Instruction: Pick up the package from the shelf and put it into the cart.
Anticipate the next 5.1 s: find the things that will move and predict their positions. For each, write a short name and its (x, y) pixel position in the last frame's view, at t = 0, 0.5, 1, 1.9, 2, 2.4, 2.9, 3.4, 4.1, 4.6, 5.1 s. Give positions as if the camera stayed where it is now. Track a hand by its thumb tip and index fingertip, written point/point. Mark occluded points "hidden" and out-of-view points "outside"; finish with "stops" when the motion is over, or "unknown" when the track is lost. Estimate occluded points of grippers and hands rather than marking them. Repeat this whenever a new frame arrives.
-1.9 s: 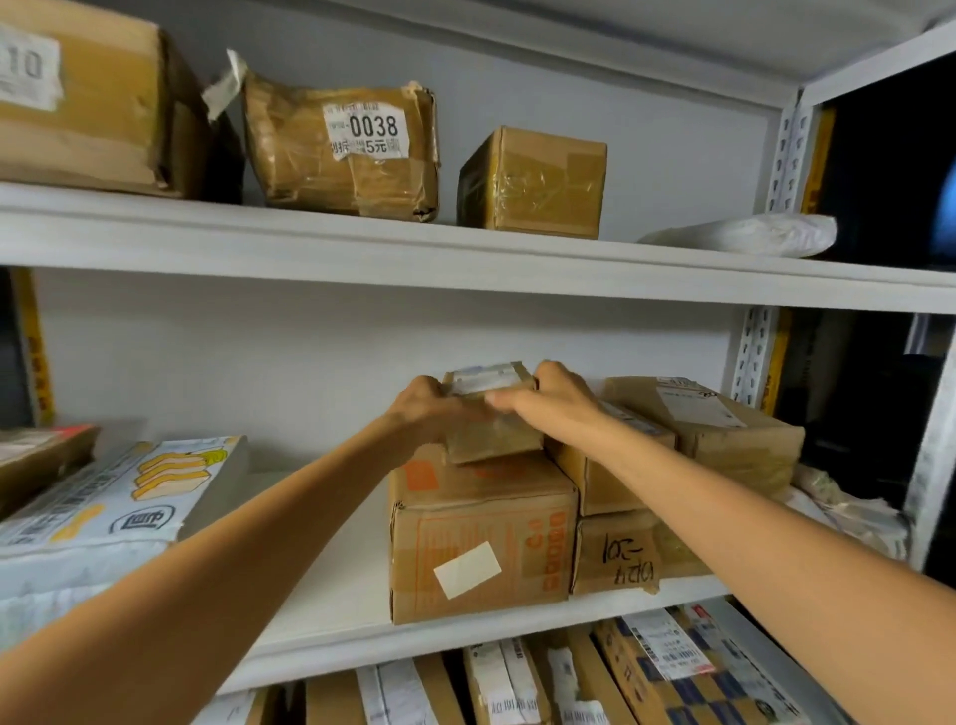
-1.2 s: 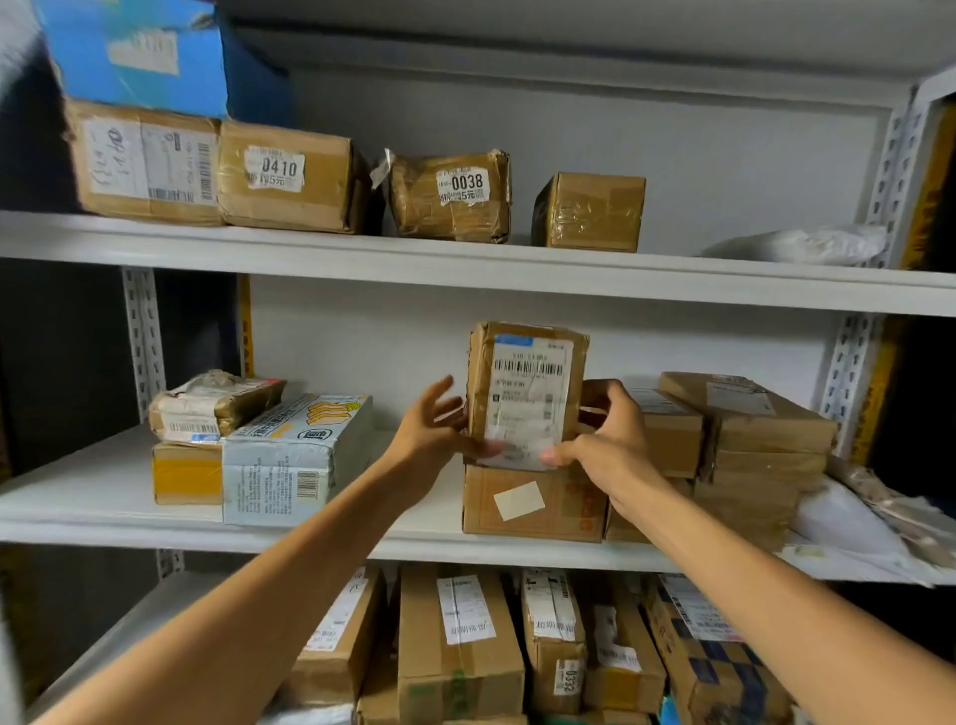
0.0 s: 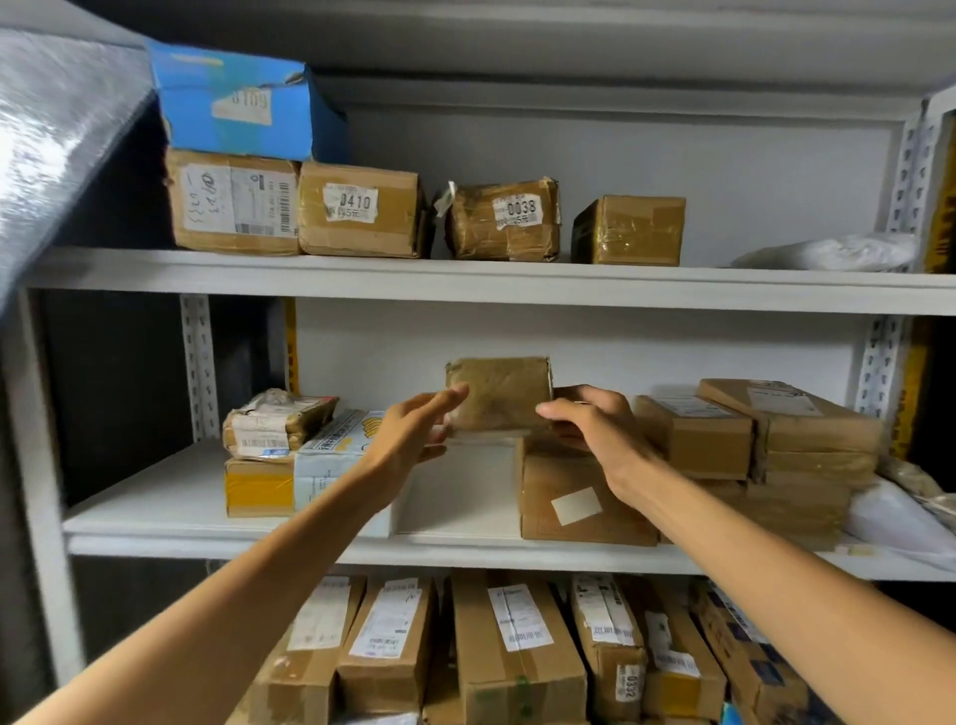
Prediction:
small taped box with blue-marked label: (499, 396) (368, 397) (365, 413) stops
cardboard box with orange print: (580, 493) (580, 493) (580, 493) (586, 471) (587, 471) (566, 481) (577, 483) (576, 495) (635, 455) (599, 469) (604, 429)
left hand: (468, 388)/(468, 410) (354, 386)/(340, 367) (349, 400)/(340, 381) (571, 455)/(561, 440) (573, 451)/(562, 446) (549, 476)/(511, 452) (553, 487)/(505, 462) (538, 505)/(497, 483) (667, 564)/(583, 458) (535, 478)/(524, 472) (498, 379)/(512, 382)
right hand: (534, 402)/(540, 412) (371, 392)/(405, 366) (374, 426)/(398, 400) (620, 473)/(649, 471) (613, 470)/(656, 459) (601, 475)/(645, 485) (616, 521)/(634, 470) (625, 530)/(673, 453) (703, 499)/(690, 450) (709, 448)/(682, 398) (726, 343)/(690, 349)

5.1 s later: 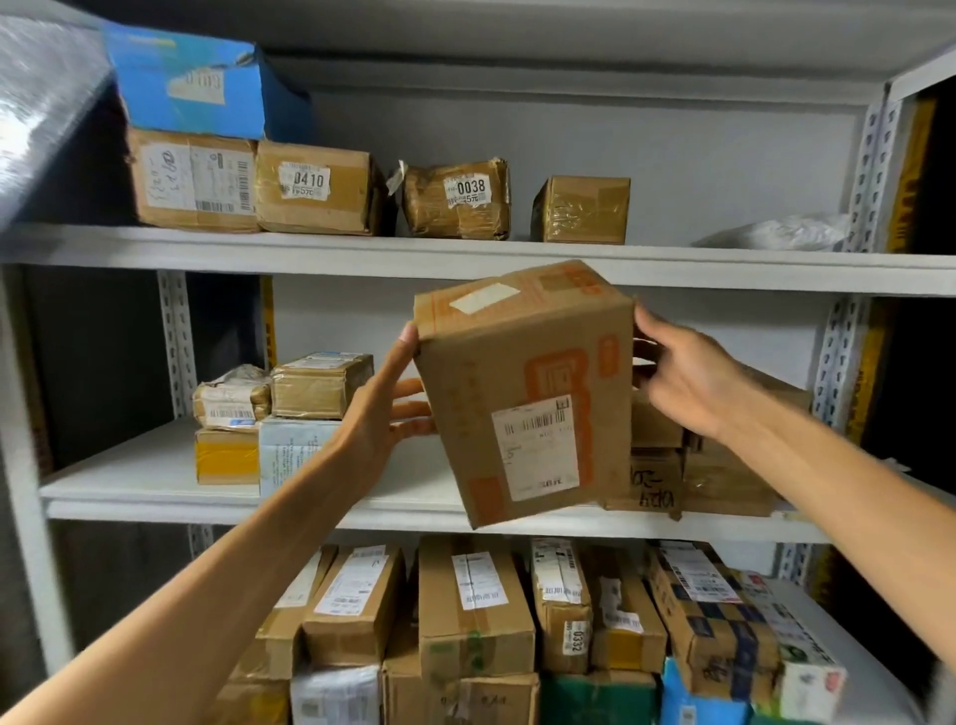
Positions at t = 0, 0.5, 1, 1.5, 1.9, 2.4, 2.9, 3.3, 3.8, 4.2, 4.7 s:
cardboard box with orange print: (526, 392) (503, 400) (463, 459) (451, 447) (449, 442) (431, 439) stops
small flat box with white shipping label: (637, 407) (637, 407) (637, 407) (637, 407) (637, 407) (637, 407) (637, 407) (636, 405) (623, 389) (644, 381) (786, 371)
left hand: (418, 341)/(442, 348) (444, 383)/(435, 379) (411, 468)/(411, 444) (399, 453)/(394, 434) (391, 443)/(384, 405) (517, 435)/(522, 404) (598, 421)/(586, 392) (621, 374)/(604, 381) (621, 421)/(584, 379) (650, 430)/(605, 359) (784, 430)/(742, 341)
right hand: (629, 309)/(602, 316) (566, 370)/(561, 361) (505, 480)/(514, 412) (489, 456)/(497, 399) (487, 456)/(504, 399) (606, 463)/(594, 428) (686, 426)/(675, 383) (669, 401)/(669, 390) (633, 421)/(642, 379) (668, 428)/(693, 357) (804, 439)/(859, 347)

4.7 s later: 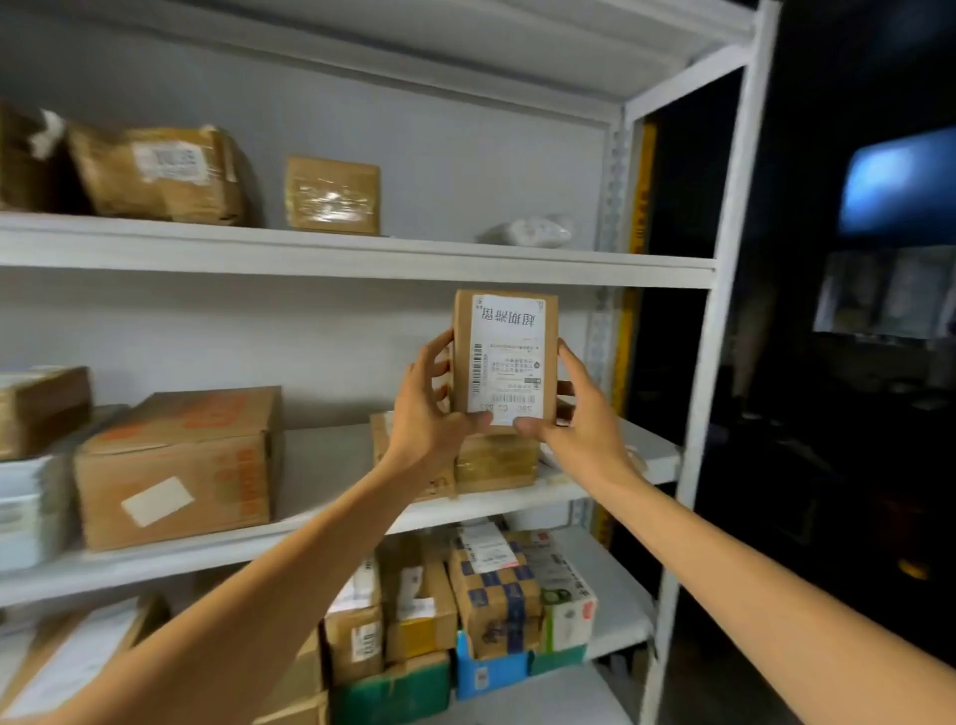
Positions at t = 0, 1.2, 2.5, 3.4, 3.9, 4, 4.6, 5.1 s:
small flat box with white shipping label: (505, 360) hidden hidden outside outside outside hidden hidden

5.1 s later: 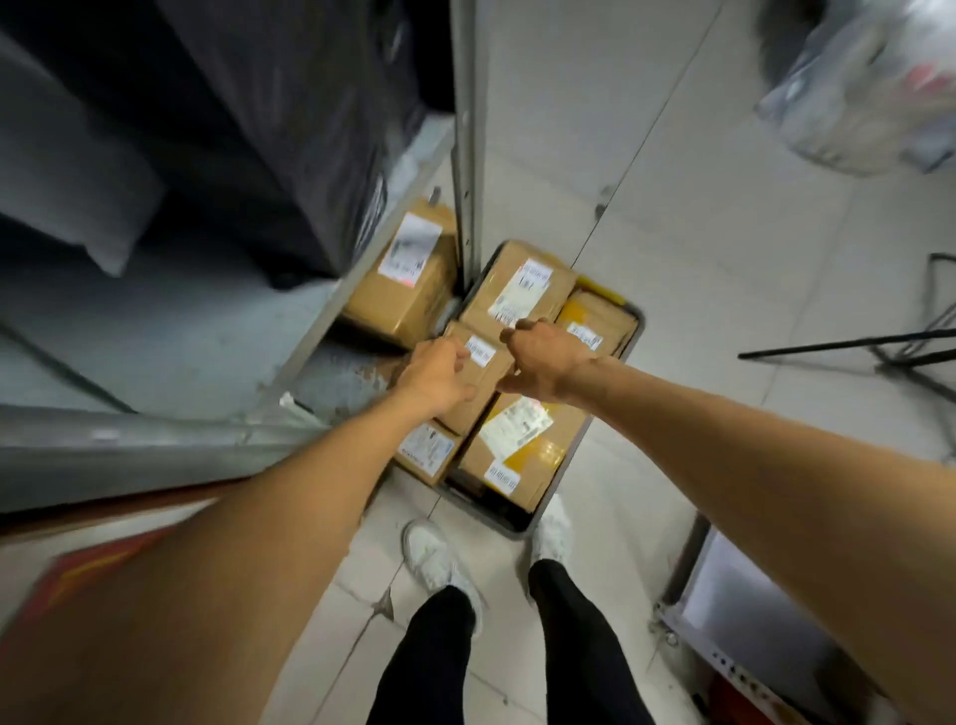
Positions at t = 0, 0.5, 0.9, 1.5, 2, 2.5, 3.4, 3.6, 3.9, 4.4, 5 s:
left hand: (475, 392)/(467, 358) outside unknown
right hand: (493, 380)/(507, 348) outside unknown

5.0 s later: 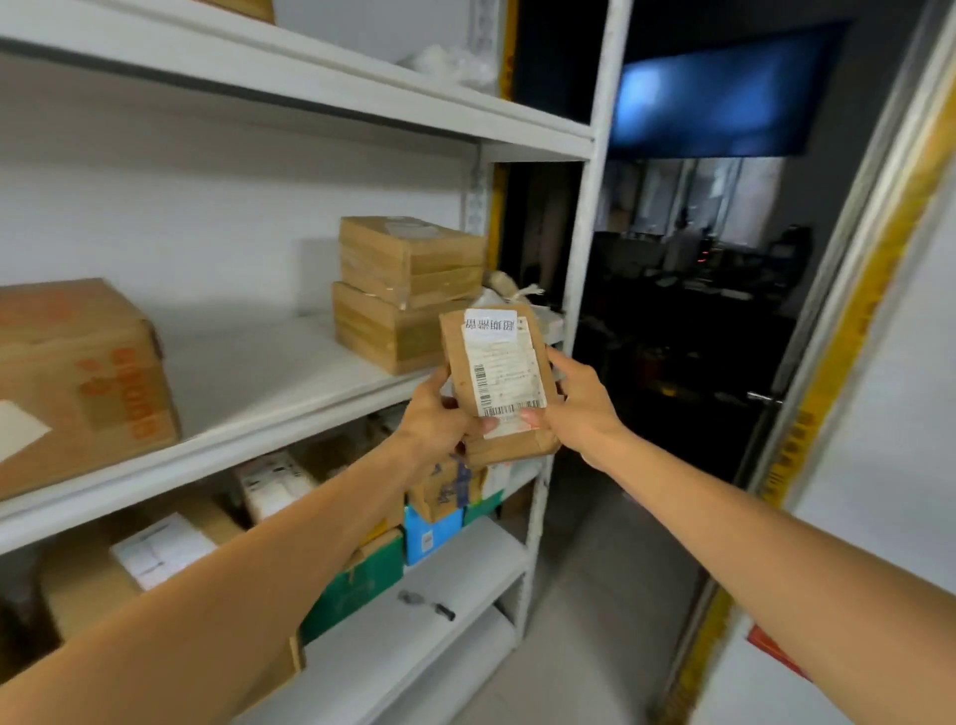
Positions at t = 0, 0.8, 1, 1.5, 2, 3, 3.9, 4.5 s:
small box with black handwriting: (500, 383) outside outside hidden hidden outside outside outside
left hand: (497, 429)/(469, 367) outside outside outside unknown
right hand: (516, 418)/(535, 344) outside outside unknown

